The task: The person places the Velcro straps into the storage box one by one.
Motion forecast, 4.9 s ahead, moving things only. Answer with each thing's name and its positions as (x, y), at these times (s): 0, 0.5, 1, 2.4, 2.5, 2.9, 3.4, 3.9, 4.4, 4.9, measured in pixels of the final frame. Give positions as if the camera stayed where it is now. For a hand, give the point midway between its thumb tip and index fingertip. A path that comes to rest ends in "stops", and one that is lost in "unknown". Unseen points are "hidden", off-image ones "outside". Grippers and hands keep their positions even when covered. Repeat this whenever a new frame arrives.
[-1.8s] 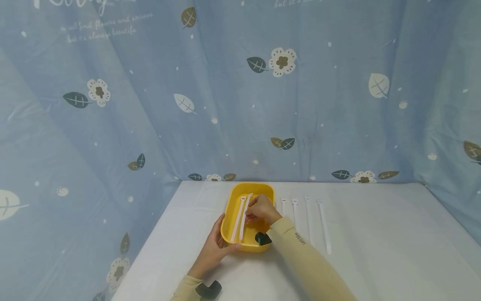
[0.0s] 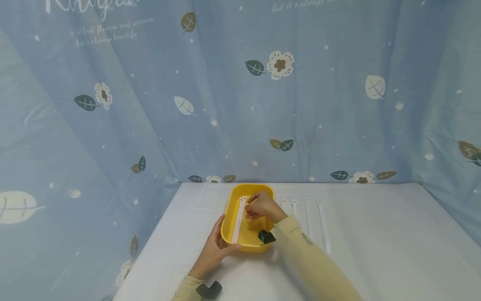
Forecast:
right hand: (244, 208) (255, 198) (284, 192) (331, 197) (332, 199) (331, 205) (329, 210) (329, 214) (326, 216) (324, 220)

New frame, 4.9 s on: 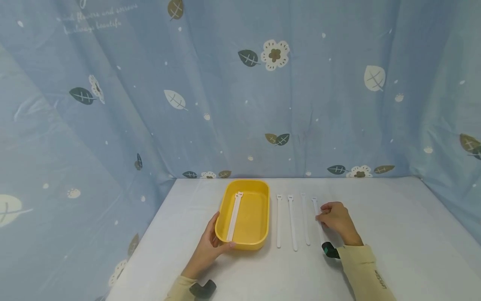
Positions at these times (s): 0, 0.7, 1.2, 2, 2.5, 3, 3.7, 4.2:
white Velcro strap: (319, 223) (318, 223) (318, 223) (316, 219) (315, 218) (311, 216) (308, 213) (302, 214)
right hand: (321, 216) (319, 217) (319, 214) (318, 211) (317, 210) (313, 208) (310, 205) (304, 203)

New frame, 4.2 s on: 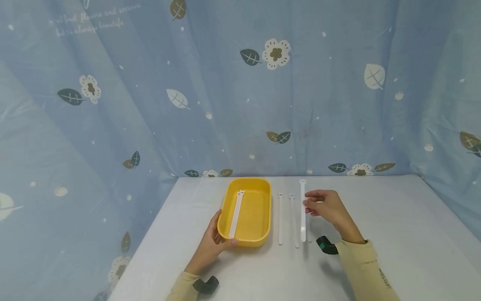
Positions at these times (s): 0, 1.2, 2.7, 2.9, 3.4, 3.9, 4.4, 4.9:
white Velcro strap: (303, 211) (270, 196) (248, 204) (248, 204) (245, 207) (243, 210) stops
right hand: (305, 200) (270, 186) (249, 196) (248, 197) (245, 199) (244, 203) stops

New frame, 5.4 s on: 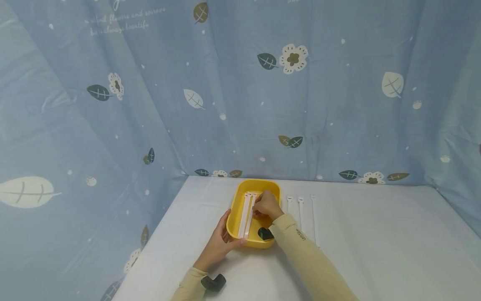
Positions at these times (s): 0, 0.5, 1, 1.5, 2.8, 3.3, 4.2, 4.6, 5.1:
right hand: (252, 208) (251, 206) (251, 203) (253, 198) (306, 195) (320, 196) (323, 208) (320, 214) (318, 218)

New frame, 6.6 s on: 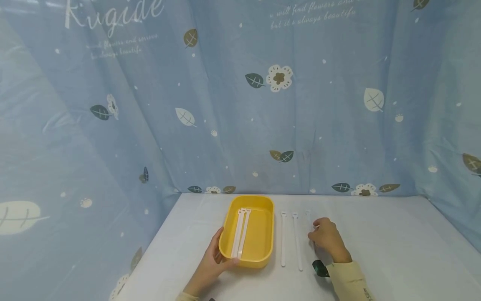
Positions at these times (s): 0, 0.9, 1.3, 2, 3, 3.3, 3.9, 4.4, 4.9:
white Velcro strap: (312, 238) (314, 236) (309, 232) (305, 225) (300, 223) (298, 223) (293, 222) (286, 218) (279, 216)
right hand: (314, 233) (317, 232) (311, 227) (307, 222) (302, 221) (300, 221) (295, 220) (288, 216) (280, 213)

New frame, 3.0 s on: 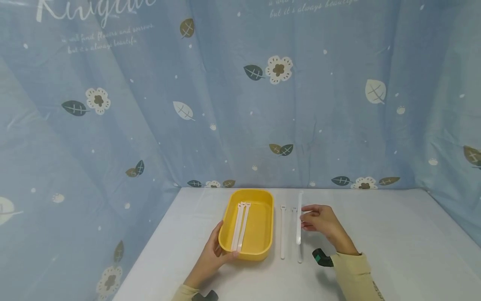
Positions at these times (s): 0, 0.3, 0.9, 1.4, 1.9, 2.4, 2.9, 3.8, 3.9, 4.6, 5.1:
white Velcro strap: (299, 217) (297, 217) (293, 216) (286, 213) (278, 211) (270, 210) (263, 211) (253, 216) (252, 217) (250, 222) (248, 224)
right hand: (301, 216) (299, 216) (295, 214) (287, 211) (279, 207) (270, 208) (263, 209) (253, 215) (252, 216) (251, 219) (250, 224)

